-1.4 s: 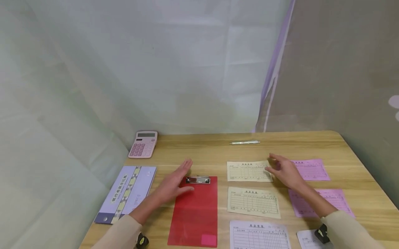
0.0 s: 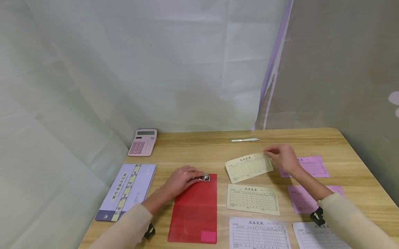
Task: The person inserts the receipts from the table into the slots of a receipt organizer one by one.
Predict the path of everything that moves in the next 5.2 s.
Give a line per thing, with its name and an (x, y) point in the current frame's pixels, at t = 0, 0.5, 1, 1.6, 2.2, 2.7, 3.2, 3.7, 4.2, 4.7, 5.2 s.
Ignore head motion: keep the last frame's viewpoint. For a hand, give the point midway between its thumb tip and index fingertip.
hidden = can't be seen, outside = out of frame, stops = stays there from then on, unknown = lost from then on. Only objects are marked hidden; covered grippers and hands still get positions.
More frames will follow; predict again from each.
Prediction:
yellow receipt: (249, 167) (234, 171) (212, 202) (198, 201) (198, 198) (197, 194) (197, 189) stops
right hand: (258, 153) (245, 155) (220, 182) (207, 184) (206, 182) (206, 181) stops

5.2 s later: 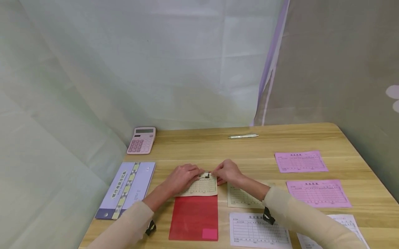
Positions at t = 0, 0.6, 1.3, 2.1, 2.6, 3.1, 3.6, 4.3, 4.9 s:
yellow receipt: (244, 197) (244, 197) (244, 197) (244, 197) (244, 197) (244, 197) (244, 197) (262, 191) (259, 192)
right hand: (205, 175) (205, 175) (205, 175) (210, 172) (231, 164) (262, 173) (264, 184) (265, 186) (263, 181)

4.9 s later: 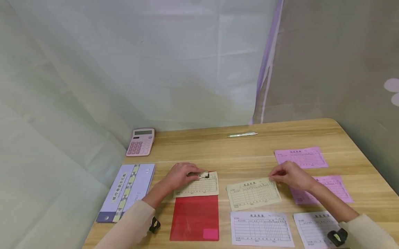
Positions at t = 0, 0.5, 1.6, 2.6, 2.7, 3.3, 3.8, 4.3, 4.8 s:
yellow receipt: (254, 194) (242, 186) (204, 196) (198, 193) (197, 193) (197, 191) stops
right hand: (263, 180) (250, 171) (212, 178) (206, 176) stops

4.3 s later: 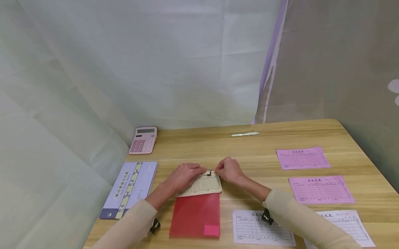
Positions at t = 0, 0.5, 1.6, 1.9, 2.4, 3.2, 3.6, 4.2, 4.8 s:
right hand: (209, 173) (208, 175) (208, 175) (208, 175) (209, 177) (212, 168) (209, 174) (211, 176) (220, 160)

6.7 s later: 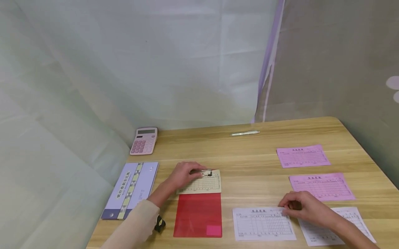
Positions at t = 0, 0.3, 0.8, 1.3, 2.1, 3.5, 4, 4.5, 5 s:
white receipt: (263, 223) (262, 222) (258, 215) (231, 198) (205, 194) (202, 185) stops
right hand: (275, 212) (275, 211) (266, 198) (238, 181) (212, 178) (209, 176) stops

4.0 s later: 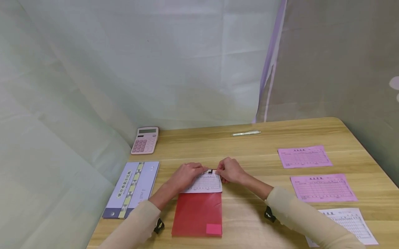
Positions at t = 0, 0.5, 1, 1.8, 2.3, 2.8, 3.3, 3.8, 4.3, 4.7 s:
right hand: (210, 175) (210, 175) (211, 174) (211, 169) (211, 175) (213, 172) (250, 141) (306, 131) (318, 145) (319, 147)

